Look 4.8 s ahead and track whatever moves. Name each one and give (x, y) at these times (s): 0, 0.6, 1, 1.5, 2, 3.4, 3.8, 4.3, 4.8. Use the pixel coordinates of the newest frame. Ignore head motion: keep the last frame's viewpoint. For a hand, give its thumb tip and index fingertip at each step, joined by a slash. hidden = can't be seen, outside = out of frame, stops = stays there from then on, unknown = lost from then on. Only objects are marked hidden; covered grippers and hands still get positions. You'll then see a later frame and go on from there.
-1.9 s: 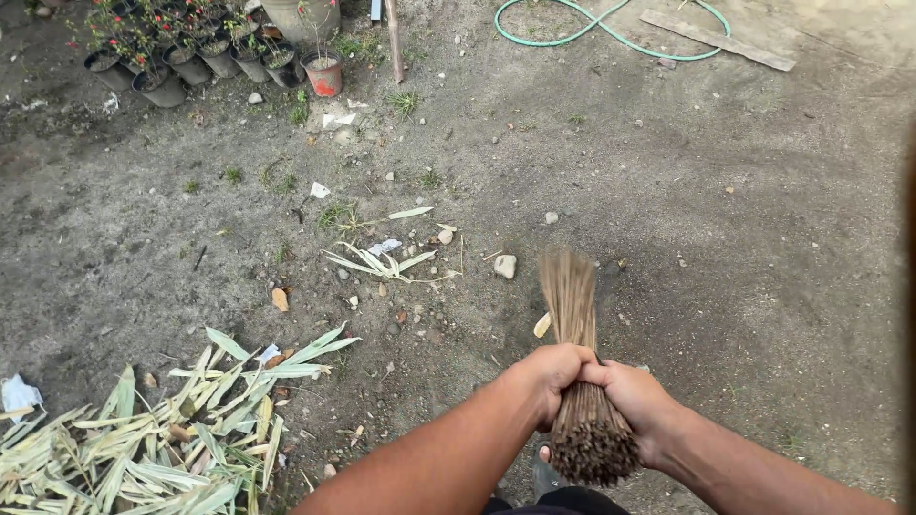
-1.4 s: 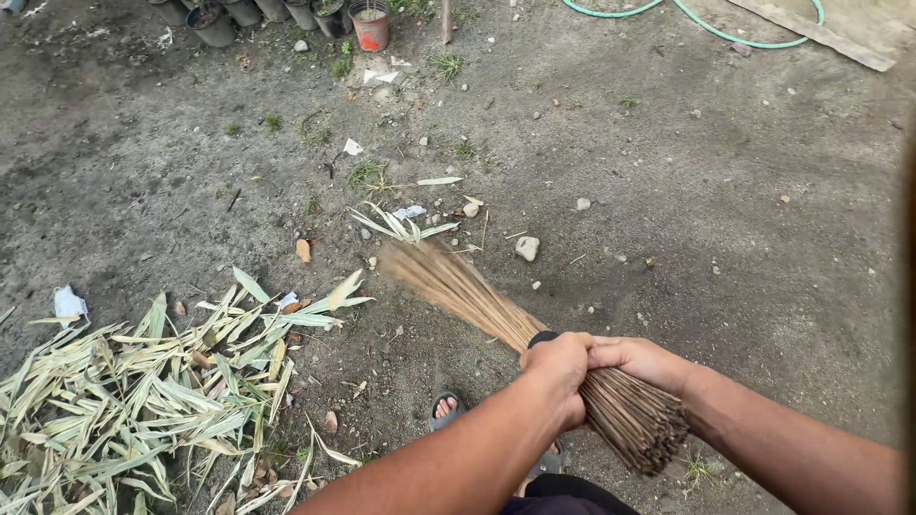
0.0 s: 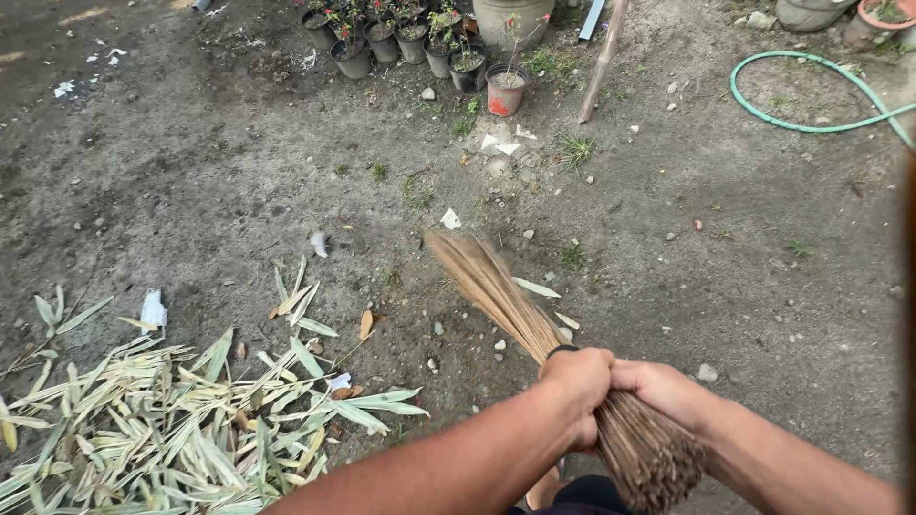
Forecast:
stick broom with black band: (563, 356) (555, 278) (515, 261) (501, 153) (549, 129) (308, 105) (289, 76) (193, 79) (271, 105)
small bluish-white paper scrap: (319, 243) (55, 295) stops
left hand: (601, 358)/(609, 369) (595, 278)/(592, 293) (519, 254)/(529, 261) (510, 142)/(521, 168) (522, 116)/(516, 146) (309, 107)/(315, 106) (288, 82)/(294, 83) (198, 68)/(207, 73) (248, 120)/(252, 115)
right hand: (595, 374)/(577, 389) (594, 287)/(575, 305) (506, 255)/(502, 271) (519, 150)/(512, 167) (554, 124)/(551, 139) (284, 84)/(283, 97) (265, 54)/(263, 70) (208, 61)/(210, 86) (266, 115)/(274, 112)

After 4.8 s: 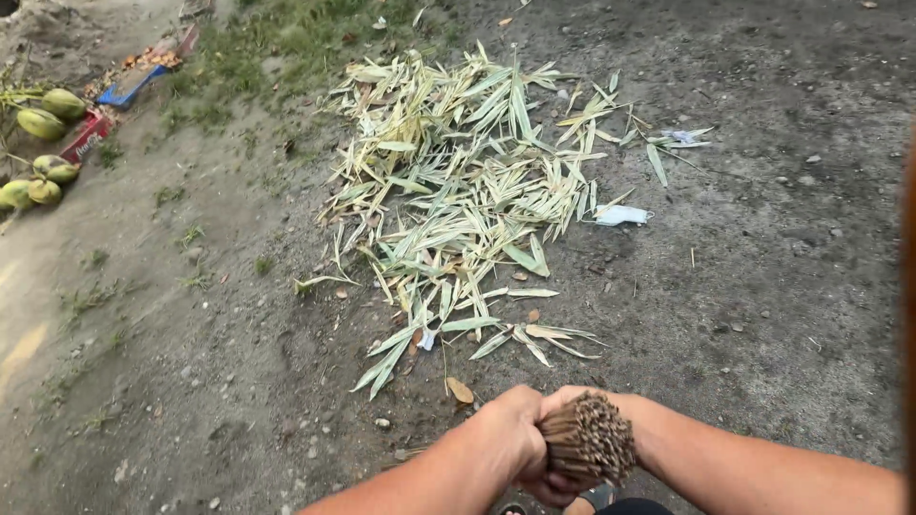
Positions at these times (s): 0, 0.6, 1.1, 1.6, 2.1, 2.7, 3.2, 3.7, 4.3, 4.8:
stick broom with black band: (572, 436) (501, 345) (456, 346) (413, 314) (447, 185) (453, 264) (474, 257) (525, 230) (361, 163) (305, 185)
pile of long pale green leaves: (458, 186) (458, 186) (458, 186) (458, 186) (418, 113) (451, 139) stops
left hand: (561, 386)/(579, 398) (535, 349)/(546, 351) (475, 328)/(487, 335) (437, 304)/(443, 305) (457, 201)/(468, 203) (458, 248)/(463, 251) (481, 261)/(504, 265) (540, 215)/(544, 219) (369, 159)/(383, 161) (296, 188)/(310, 212)
right hand: (548, 416)/(543, 433) (521, 372)/(508, 385) (446, 336)/(442, 353) (420, 307)/(414, 326) (434, 202)/(436, 211) (445, 255)/(447, 281) (468, 278)/(467, 293) (515, 203)/(506, 219) (363, 173)/(363, 187) (305, 172)/(304, 185)

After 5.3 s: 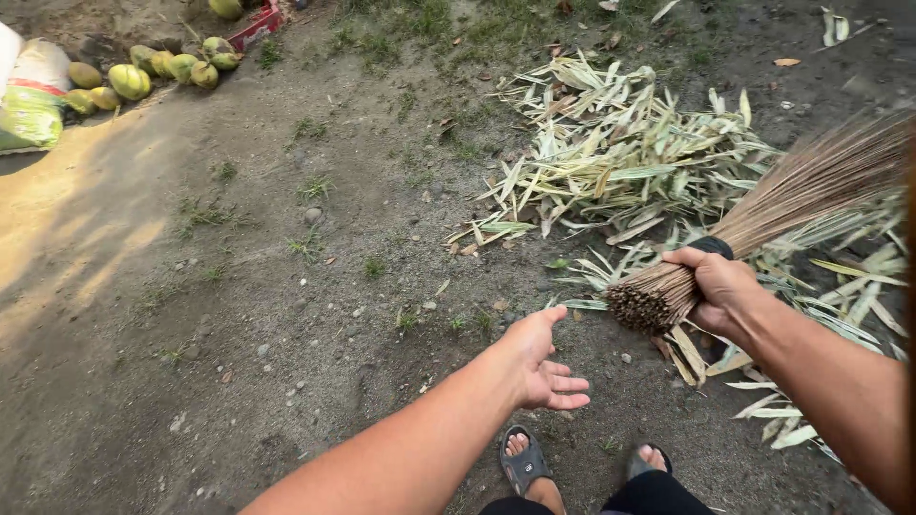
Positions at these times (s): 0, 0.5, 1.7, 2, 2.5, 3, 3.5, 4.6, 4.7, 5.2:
stick broom with black band: (711, 253) (673, 350) (703, 233) (769, 133) (566, 171) (640, 111) (578, 63) (466, 133) (480, 122) (501, 70)
pile of long pale green leaves: (651, 179) (773, 196) (773, 196) (771, 50) (736, 3) outside (679, 101) stops
left hand: (564, 313)/(549, 351) (678, 316)/(691, 357) (697, 218)/(681, 248) (711, 157)/(687, 190) (590, 154)/(598, 184) (646, 129)/(656, 136) (586, 64)/(595, 71) (481, 124)/(489, 125) (498, 124)/(504, 126) (520, 66)/(528, 68)
right hand: (665, 251)/(666, 258) (703, 333)/(669, 354) (731, 213)/(706, 240) (747, 138)/(737, 156) (599, 162)/(594, 170) (633, 112)/(628, 122) (581, 72)/(573, 86) (469, 110)/(462, 124) (483, 99)/(473, 112) (512, 60)/(500, 69)

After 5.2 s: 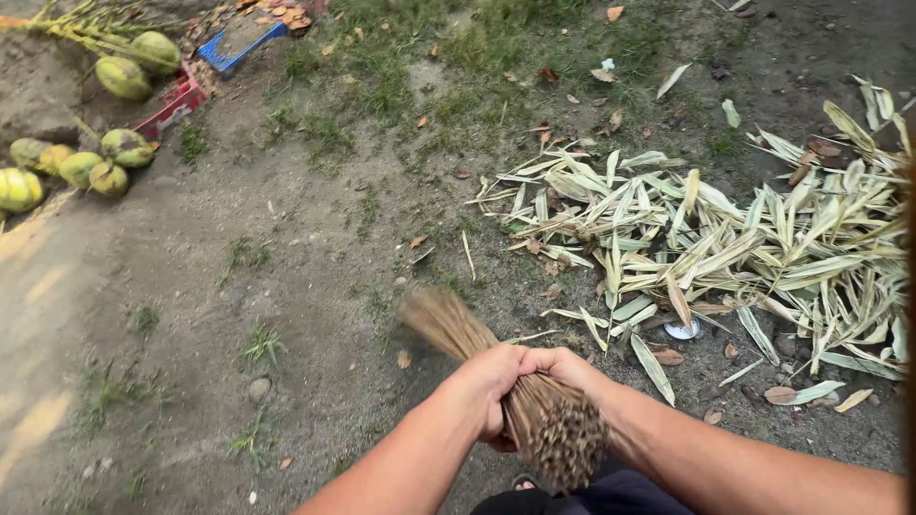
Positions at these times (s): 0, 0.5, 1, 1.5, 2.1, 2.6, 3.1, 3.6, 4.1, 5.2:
stick broom with black band: (508, 379) (652, 222) (427, 319) (393, 288) (400, 287) (425, 358) outside outside (388, 308) (422, 144)
pile of long pale green leaves: (744, 243) (822, 220) (714, 204) stops
left hand: (537, 362)/(553, 374) (645, 245)/(659, 258) (443, 296)/(456, 297) (416, 289)/(433, 292) (401, 299)/(428, 316) (393, 329)/(413, 361) outside/(307, 509) outside (236, 386)/(264, 406) (436, 160)/(442, 166)
right hand: (527, 368)/(507, 385) (624, 233)/(615, 239) (430, 292)/(424, 308) (403, 298)/(396, 322) (413, 290)/(403, 320) (425, 381)/(427, 381) outside outside (384, 305)/(383, 315) (413, 152)/(401, 166)

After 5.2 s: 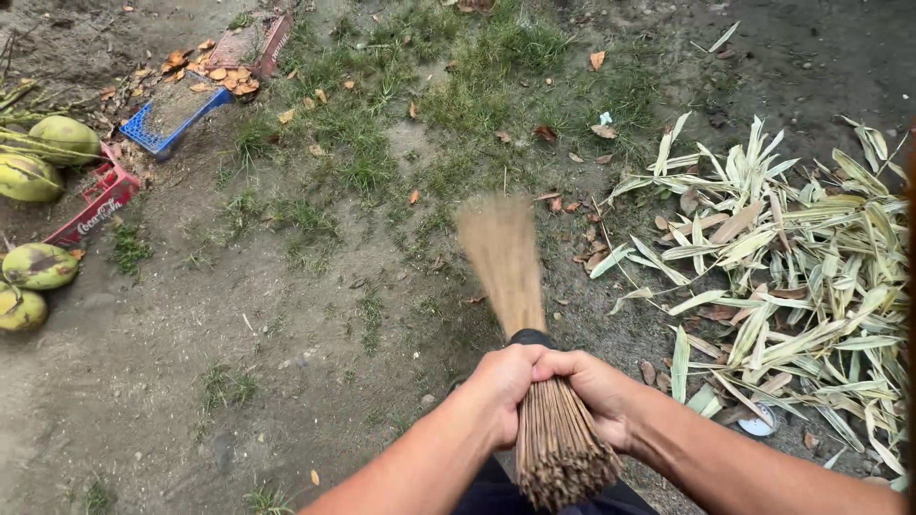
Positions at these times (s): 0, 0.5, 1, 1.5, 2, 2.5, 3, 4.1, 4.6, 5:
stick broom with black band: (531, 342) (508, 248) (475, 227) (513, 121) (638, 96) (478, 68) (532, 3) outside outside outside
pile of long pale green leaves: (787, 272) (787, 272) (787, 272) (787, 272) (834, 199) (757, 147) (757, 147) hidden hidden hidden
left hand: (550, 358)/(560, 367) (516, 262)/(528, 272) (504, 217)/(514, 222) (534, 129)/(544, 137) (625, 123)/(627, 134) (499, 70)/(508, 65) (537, 23)/(541, 32) outside outside outside
right hand: (533, 370)/(512, 383) (492, 256)/(479, 271) (486, 206)/(475, 217) (523, 127)/(506, 138) (605, 78)/(594, 84) (492, 51)/(482, 59) outside/(506, 4) outside outside outside

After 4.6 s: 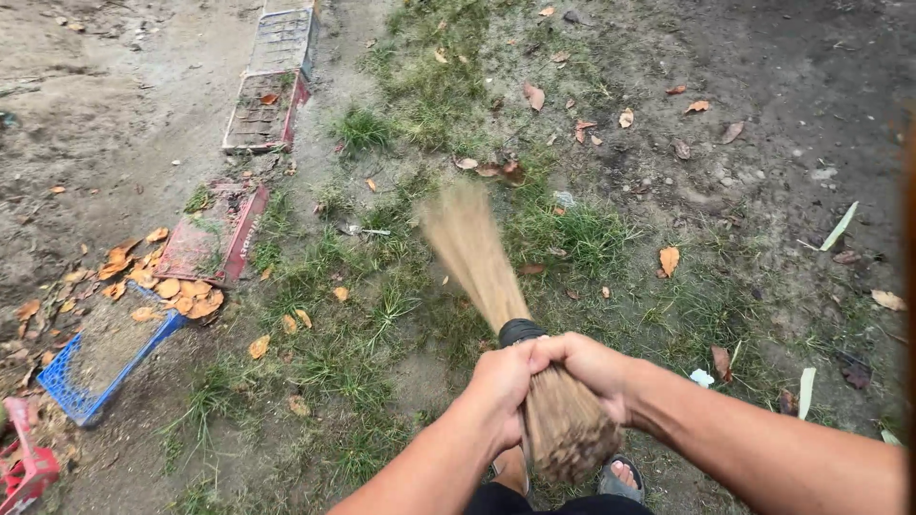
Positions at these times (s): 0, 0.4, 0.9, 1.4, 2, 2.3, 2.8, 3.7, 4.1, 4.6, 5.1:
stick broom with black band: (521, 336) (513, 267) (525, 235) (505, 183) (517, 110) (541, 66) (502, 49) outside (601, 12) outside outside
left hand: (543, 344)/(554, 347) (525, 270)/(542, 281) (545, 231)/(562, 242) (531, 175)/(543, 179) (544, 113)/(557, 117) (542, 83)/(548, 93) (529, 45)/(538, 48) outside/(582, 6) (621, 31)/(624, 37) outside outside
right hand: (535, 361)/(517, 367) (510, 288)/(504, 300) (522, 232)/(514, 250) (520, 164)/(507, 179) (532, 85)/(520, 104) (519, 68)/(512, 82) (510, 33)/(499, 50) outside/(555, 5) outside outside outside

